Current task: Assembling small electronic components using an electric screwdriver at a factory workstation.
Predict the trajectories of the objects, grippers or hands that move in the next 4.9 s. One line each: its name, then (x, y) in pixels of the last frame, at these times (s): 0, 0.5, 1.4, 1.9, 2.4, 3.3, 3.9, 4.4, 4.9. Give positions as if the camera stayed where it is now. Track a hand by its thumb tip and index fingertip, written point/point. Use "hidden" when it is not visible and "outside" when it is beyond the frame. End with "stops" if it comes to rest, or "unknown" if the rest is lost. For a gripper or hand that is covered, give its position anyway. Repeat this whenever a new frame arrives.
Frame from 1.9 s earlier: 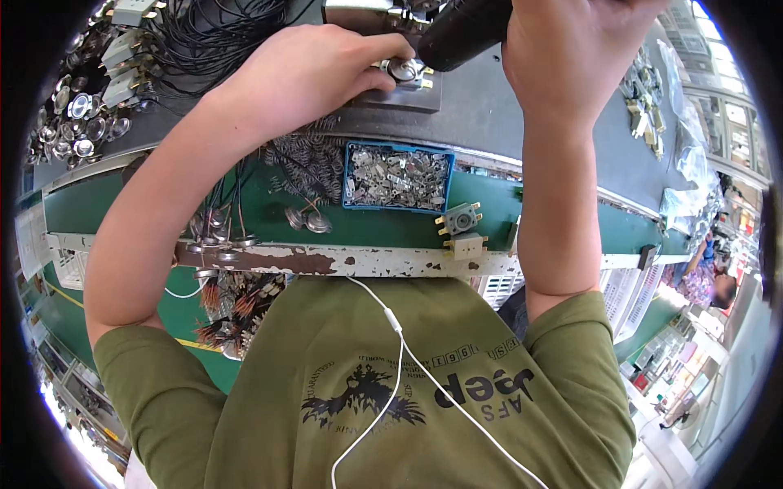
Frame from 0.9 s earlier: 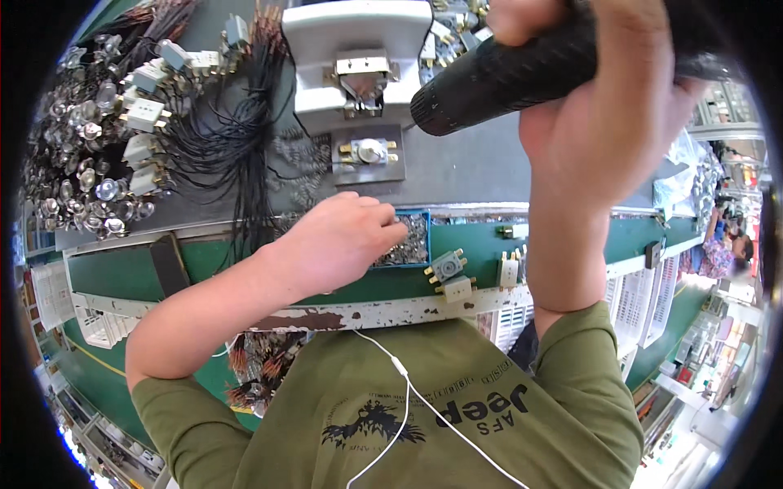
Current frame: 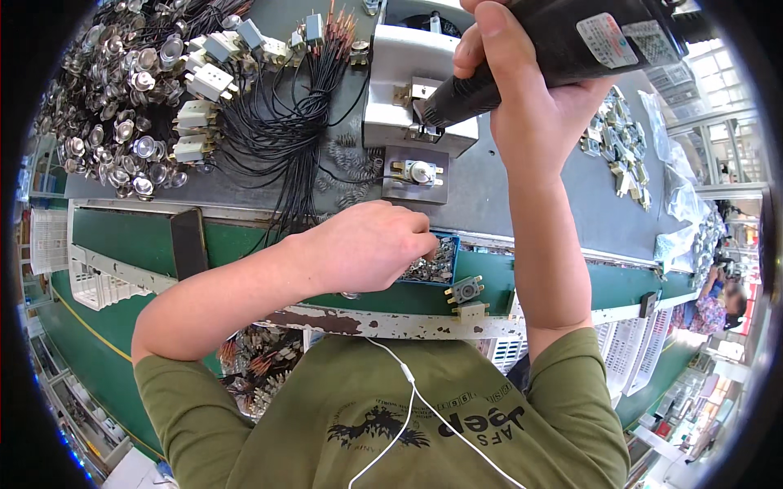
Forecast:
black electric screwdriver: (557, 46) (546, 79) (467, 92) (424, 125) (462, 85) hidden hidden (488, 91) (488, 91)
thermostat assembly with metal capsule: (417, 172) (417, 172) (406, 178) (413, 173) (420, 173) (392, 179) (175, 174) (204, 189) (204, 189)
grey thermostat housing with brass terminals: (530, 263) (530, 263) (530, 263) (530, 263) (530, 263) (530, 263) (534, 233) (450, 185) (430, 175)
left hand: (408, 260)/(416, 253) (388, 188)/(391, 180) (384, 185)/(384, 179) (391, 181)/(387, 160) (399, 179)/(389, 158) (375, 182)/(400, 161) (169, 129)/(160, 111) (326, 189)/(330, 183) (339, 165)/(344, 149)
right hand: (483, 9)/outside (466, 32)/outside (448, 24)/outside (392, 35)/outside (360, 84)/(392, 37) unknown

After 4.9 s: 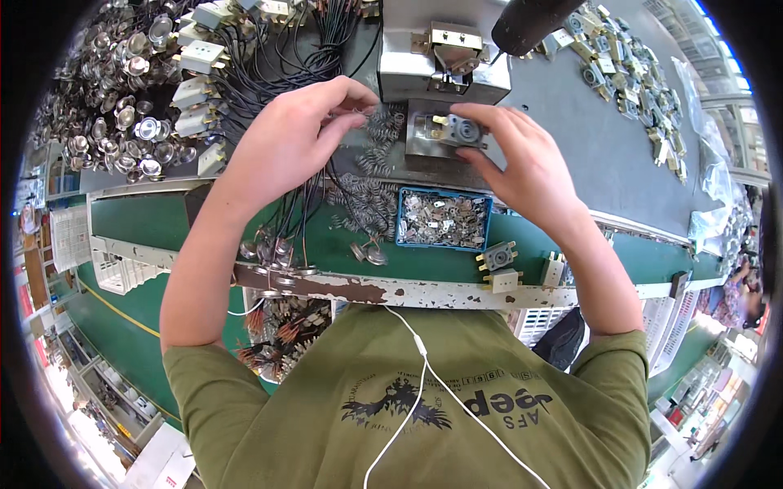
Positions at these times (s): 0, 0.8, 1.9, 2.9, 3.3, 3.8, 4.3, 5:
round metal capsule with black tube: hidden hidden (435, 238) (478, 213) (490, 206) (507, 189) (480, 175) (491, 145)
small coil spring: (365, 116) (386, 89) (317, 163) (412, 124) (437, 126) hidden hidden hidden
left hand: (358, 120)/(363, 104) (359, 95)/(375, 71) (304, 166)/(316, 144) (397, 135)/(389, 114) (431, 134)/(428, 122) (434, 157)/(440, 133) (408, 175)/(418, 163) (412, 171)/(422, 158)
right hand: (469, 152)/(460, 109) (406, 106)/(404, 82) (403, 191)/(386, 192) (471, 204)/(456, 181) (463, 215)/(454, 167) (492, 210)/(498, 161) (482, 175)/(458, 154) (508, 144)/(480, 123)

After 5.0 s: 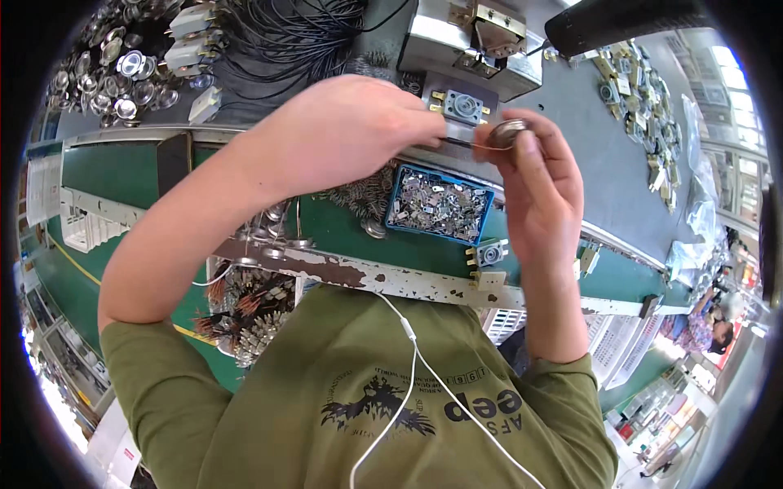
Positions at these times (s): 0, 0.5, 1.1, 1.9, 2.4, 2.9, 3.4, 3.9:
black electric screwdriver: (618, 20) (618, 20) (618, 20) (599, 43) (643, 55) (643, 28) (651, 31) outside
round metal capsule with black tube: (508, 133) (463, 160) (465, 148) (453, 106) stops
left hand: (415, 148)/(427, 134) (414, 170)/(392, 147) (430, 155)/(464, 128) (420, 112)/(458, 91) (425, 113)/(461, 91) (423, 103)/(448, 96) (431, 117)/(459, 97) (426, 105)/(456, 101)
right hand: (528, 136)/(499, 109) (458, 184)/(458, 135) (536, 145)/(536, 103) unknown

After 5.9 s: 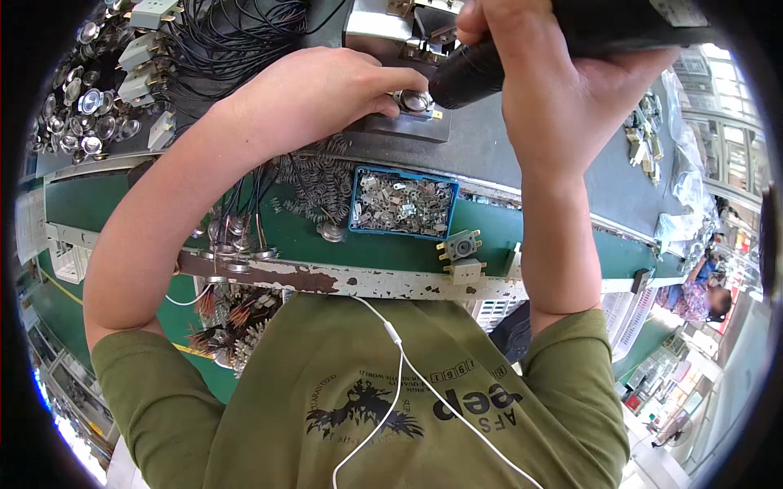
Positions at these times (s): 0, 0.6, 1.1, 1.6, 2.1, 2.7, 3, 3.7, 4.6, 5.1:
black electric screwdriver: (569, 31) (620, 90) (635, 15) (624, 13) outside (616, 54) (615, 57) (511, 2) outside (556, 22)
left hand: (388, 109)/(412, 85) (389, 208)/(390, 204) (394, 202)/(397, 194) (388, 206)/(390, 198) (383, 207)/(390, 200) (387, 88)/(387, 75) (391, 115)/(384, 105) (376, 119)/(378, 108) (390, 116)/(384, 85) (384, 130)/(408, 109)

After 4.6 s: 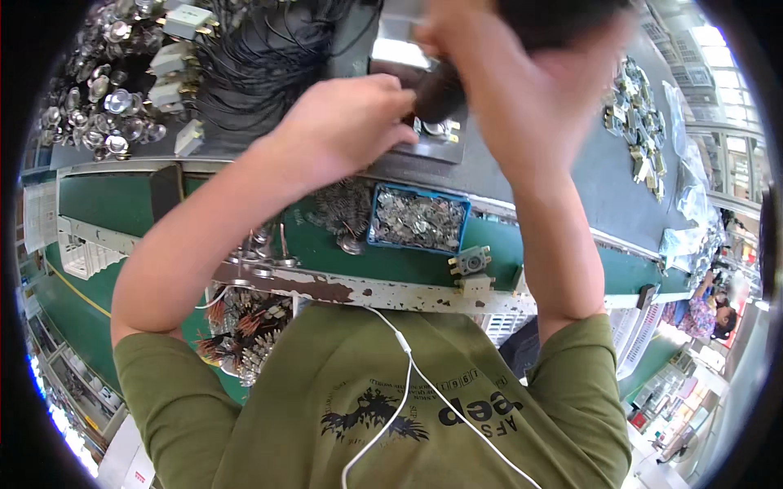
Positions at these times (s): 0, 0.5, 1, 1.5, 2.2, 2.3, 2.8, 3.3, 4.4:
black electric screwdriver: (514, 31) (560, 54) (564, 25) stops
grey thermostat housing with brass terminals: (436, 127) (430, 142) hidden hidden hidden hidden hidden hidden hidden
grey thermostat housing with brass terminals: hidden hidden hidden (575, 248) (425, 127) (435, 128) (447, 130) (438, 122) (434, 126)
round metal capsule with black tube: (434, 125) (426, 139) hidden hidden hidden hidden hidden hidden hidden
round metal capsule with black tube: hidden hidden hidden hidden hidden hidden hidden (287, 263) (387, 254)
small coil spring: hidden hidden hidden hidden hidden (363, 114) (333, 85) (294, 89) (314, 135)
left hand: (408, 140)/(403, 111) (403, 153)/(426, 134) outside (308, 121)/(302, 109) (355, 123)/(363, 108) (350, 119)/(357, 106) (317, 98)/(331, 81) (274, 96)/(287, 82) (292, 160)/(295, 146)
right hand: outside (628, 13)/(663, 1) (556, 267)/(570, 236) (572, 257)/(595, 228) (438, 156)/(411, 125) (449, 144)/(451, 95) (460, 150)/(445, 129) (444, 137)/(434, 116) (349, 183)/(333, 171)

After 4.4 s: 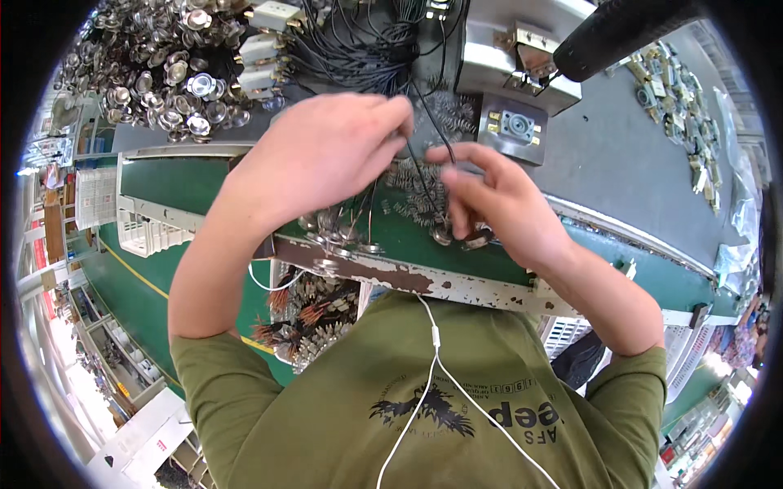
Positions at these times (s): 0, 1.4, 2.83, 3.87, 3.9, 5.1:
round metal capsule with black tube: (477, 241) (568, 200) (559, 163) (522, 162) (526, 161) (520, 124)
small coil spring: (405, 130) (514, 124) hidden hidden hidden hidden
left hand: (384, 151)/(386, 138) (501, 128)/(507, 116) (459, 162)/(467, 150) (483, 172)/(477, 144) (485, 174)/(480, 145) (490, 136)/(500, 116)
right hand: (439, 176)/(421, 164) (537, 214)/(546, 169) (533, 169)/(522, 129) (517, 181)/(507, 143) (516, 187)/(508, 145) unknown

